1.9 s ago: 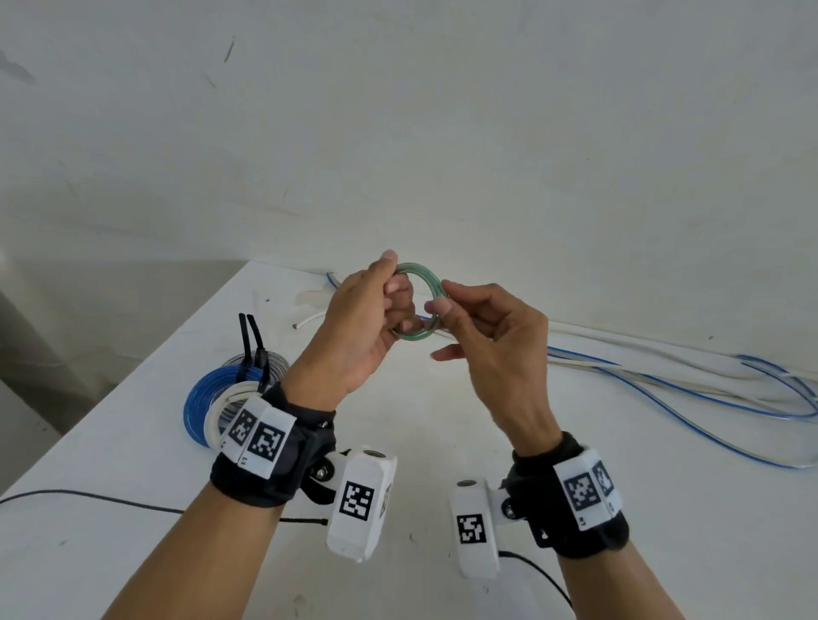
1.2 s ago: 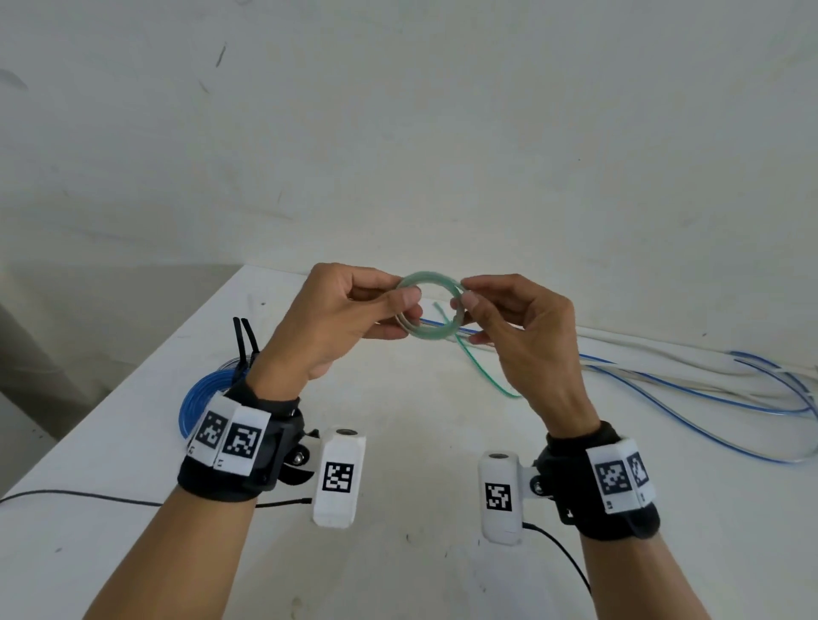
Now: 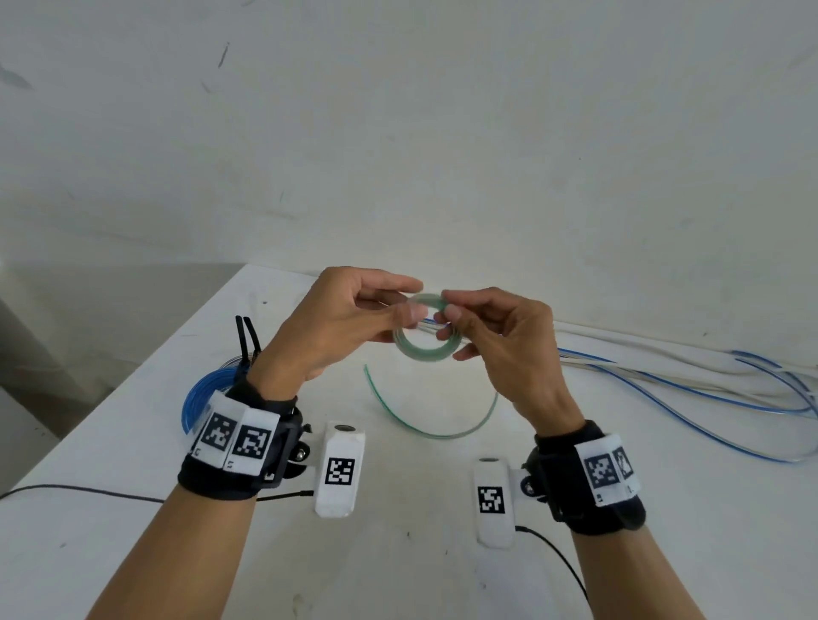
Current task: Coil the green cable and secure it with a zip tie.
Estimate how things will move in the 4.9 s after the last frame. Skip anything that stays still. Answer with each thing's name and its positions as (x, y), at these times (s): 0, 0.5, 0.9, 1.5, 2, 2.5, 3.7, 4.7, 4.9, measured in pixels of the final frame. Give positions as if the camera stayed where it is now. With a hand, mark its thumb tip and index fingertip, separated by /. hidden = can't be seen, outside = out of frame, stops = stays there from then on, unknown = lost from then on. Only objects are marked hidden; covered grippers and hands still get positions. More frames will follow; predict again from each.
green cable: (428, 329) (420, 323) (427, 310) (415, 322) (420, 322) (420, 283) (437, 300) (417, 307) (418, 301)
left hand: (421, 310)/(423, 291) (408, 314)/(408, 300) (413, 306)/(414, 281) (402, 315)/(402, 303) (406, 308)/(410, 284) (392, 274)/(395, 270) (409, 289)/(413, 288) (402, 293)/(400, 292) (404, 283)/(402, 288)
right hand: (453, 310)/(447, 298) (455, 306)/(452, 296) (455, 301)/(452, 278) (457, 299)/(453, 294) (447, 312)/(449, 302) (477, 296)/(472, 279) (463, 299)/(474, 287) (447, 311)/(453, 274) (452, 306)/(465, 305)

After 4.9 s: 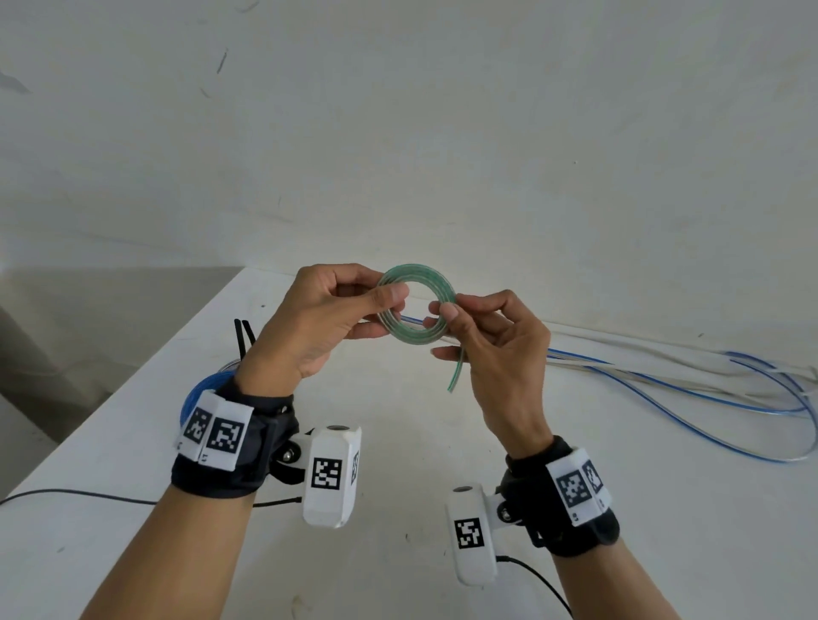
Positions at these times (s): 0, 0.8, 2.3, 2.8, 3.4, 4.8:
green cable: (415, 304) (422, 354) (417, 357) (419, 332) (516, 411) (569, 479)
left hand: (401, 287)/(399, 291) (430, 293)/(421, 329) (422, 296)/(421, 341) (412, 278)/(411, 319) (534, 350)/(528, 393) (574, 420)/(566, 461)
right hand: (449, 309)/(461, 308) (439, 327)/(434, 321) (436, 329)/(431, 321) (436, 325)/(444, 304) (541, 386)/(547, 372) (727, 425)/(725, 407)

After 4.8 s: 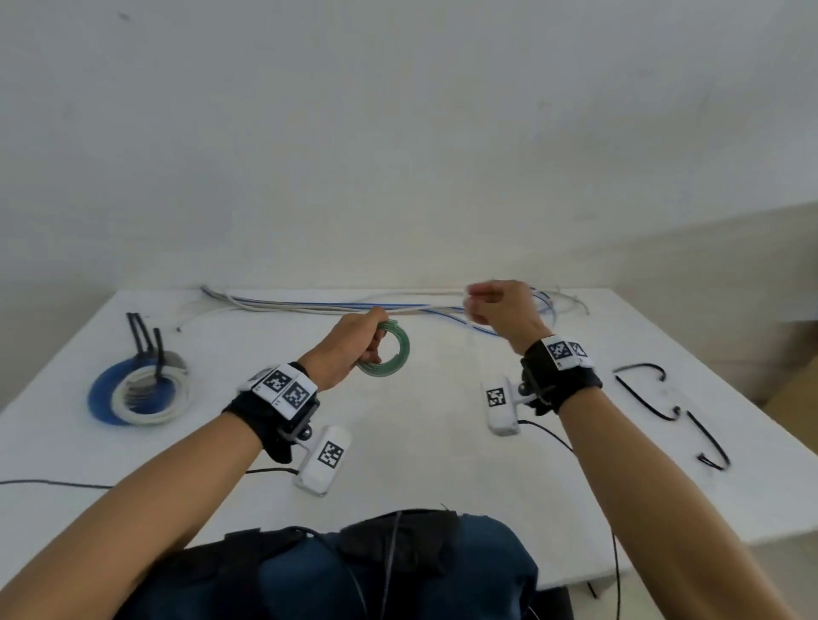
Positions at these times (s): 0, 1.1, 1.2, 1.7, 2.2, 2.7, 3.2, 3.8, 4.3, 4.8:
green cable: (385, 348) (163, 294) (172, 274) (219, 258) (228, 257) (227, 255) (242, 258) (277, 291) stops
white zip tie: hidden (174, 263) (189, 252) (227, 246) (243, 247) (241, 253) (258, 253) (299, 263) (282, 250) (287, 254)
left hand: (384, 316)/(378, 336) (151, 266)/(166, 266) (165, 250)/(173, 249) (216, 233)/(222, 236) (230, 234)/(244, 232) (231, 234)/(243, 235) (249, 244)/(256, 249) (287, 277)/(291, 285) (268, 267)/(263, 278) (284, 266)/(265, 281)
right hand: (469, 305)/(471, 297) (176, 266)/(178, 261) (194, 250)/(198, 249) (237, 248)/(230, 256) (254, 246)/(245, 252) (257, 247)/(248, 257) (262, 239)/(272, 238) (305, 234)/(305, 232) (283, 242)/(282, 250) (289, 244)/(288, 255)

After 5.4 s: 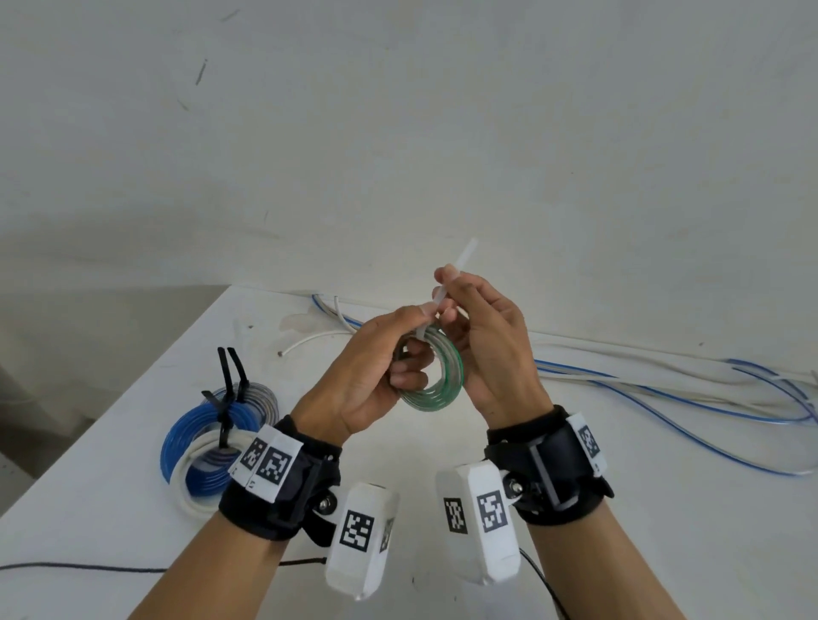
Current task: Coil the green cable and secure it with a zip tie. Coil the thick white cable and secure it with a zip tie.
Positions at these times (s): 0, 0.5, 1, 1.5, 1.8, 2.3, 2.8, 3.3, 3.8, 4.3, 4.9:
green cable: (431, 371) (408, 380) (303, 474) (270, 524) (283, 548) stops
white zip tie: (447, 284) (409, 324) (319, 391) (276, 451) hidden hidden hidden hidden hidden hidden hidden
thick white cable: (588, 378) (588, 378) (588, 378) (588, 378) (588, 378) (588, 378) (495, 420) (539, 342) (789, 182) outside hidden
left hand: (434, 308)/(438, 325) (402, 366)/(404, 365) (288, 461)/(290, 453) (258, 491)/(243, 479) (350, 477)/(332, 461) (414, 416)/(404, 370) (436, 409)/(430, 357) (452, 281)/(431, 281) (479, 202)/(458, 215) (411, 184)/(421, 236) (440, 226)/(457, 245)
right hand: (447, 277)/(440, 282) (415, 297)/(431, 308) (329, 450)/(335, 447) (304, 507)/(309, 493) (347, 494)/(344, 509) (473, 386)/(478, 362) (493, 384)/(481, 384) (545, 353)/(544, 363) (808, 268)/(777, 268) outside/(795, 189) (450, 354)/(445, 372)

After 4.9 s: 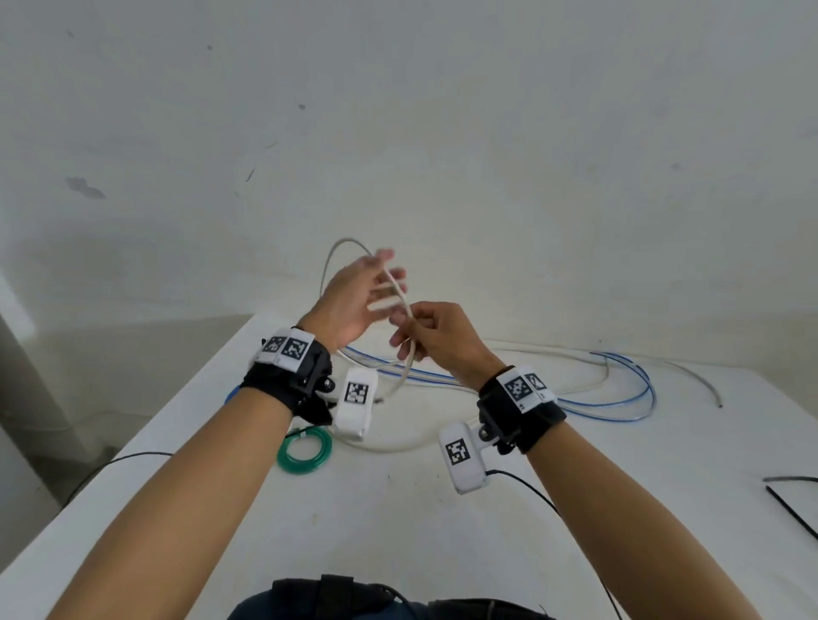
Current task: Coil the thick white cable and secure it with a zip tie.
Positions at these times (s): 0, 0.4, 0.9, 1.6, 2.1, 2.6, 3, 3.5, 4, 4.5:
thick white cable: (377, 262) (366, 248) (380, 223) (383, 282) (386, 276) (358, 271) (382, 276) (407, 285) (389, 271) (342, 258)
left hand: (388, 254)/(399, 264) (432, 339)/(405, 354) (324, 205)/(310, 234) (390, 290)/(389, 318) (395, 286)/(390, 315) (326, 276)/(321, 288) (380, 284)/(399, 302) (408, 291)/(396, 317) (376, 273)/(375, 294) (291, 261)/(296, 269)
right hand: (396, 317)/(396, 330) (435, 287)/(429, 284) (427, 267)/(425, 274) (404, 281)/(410, 301) (414, 274)/(408, 297) (417, 311)/(417, 311) (403, 330)/(394, 333) (438, 285)/(439, 288) (410, 289)/(412, 286) (416, 306)/(413, 310)

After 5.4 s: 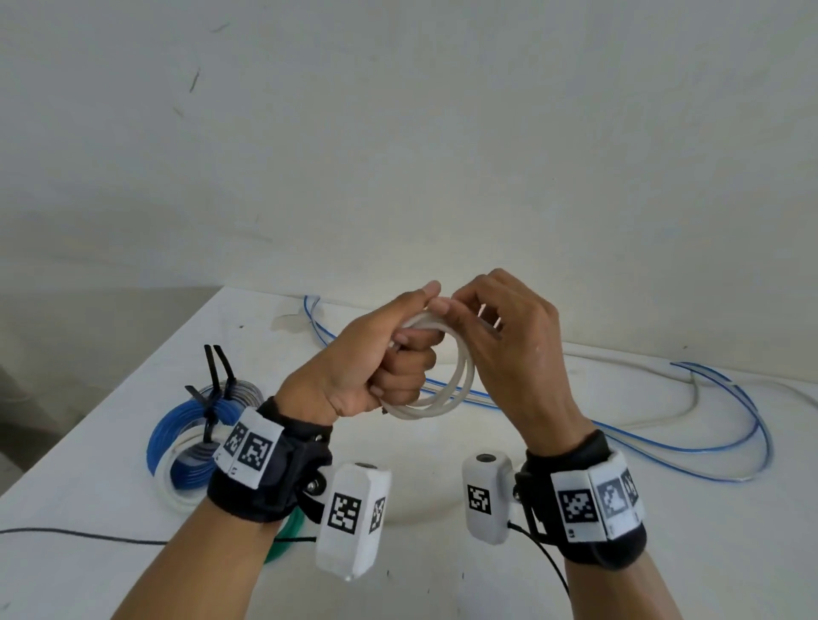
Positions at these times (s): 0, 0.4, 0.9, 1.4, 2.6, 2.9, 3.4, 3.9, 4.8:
thick white cable: (429, 366) (380, 309) (373, 301) (389, 306) (431, 302) (435, 304) (410, 316) (404, 330) (410, 355)
left hand: (434, 282)/(396, 338) (361, 235)/(326, 291) (337, 239)/(326, 295) (361, 244)/(336, 297) (393, 294)/(419, 293) (393, 269)/(414, 290) (384, 261)/(392, 289) (397, 268)/(389, 306) (421, 291)/(391, 338)
right hand: (438, 295)/(453, 317) (435, 302)/(430, 305) (425, 314)/(421, 308) (428, 307)/(429, 297) (461, 300)/(454, 293) (465, 300)/(458, 299) (443, 310)/(429, 305) (459, 321)/(449, 319) (448, 301)/(443, 302)

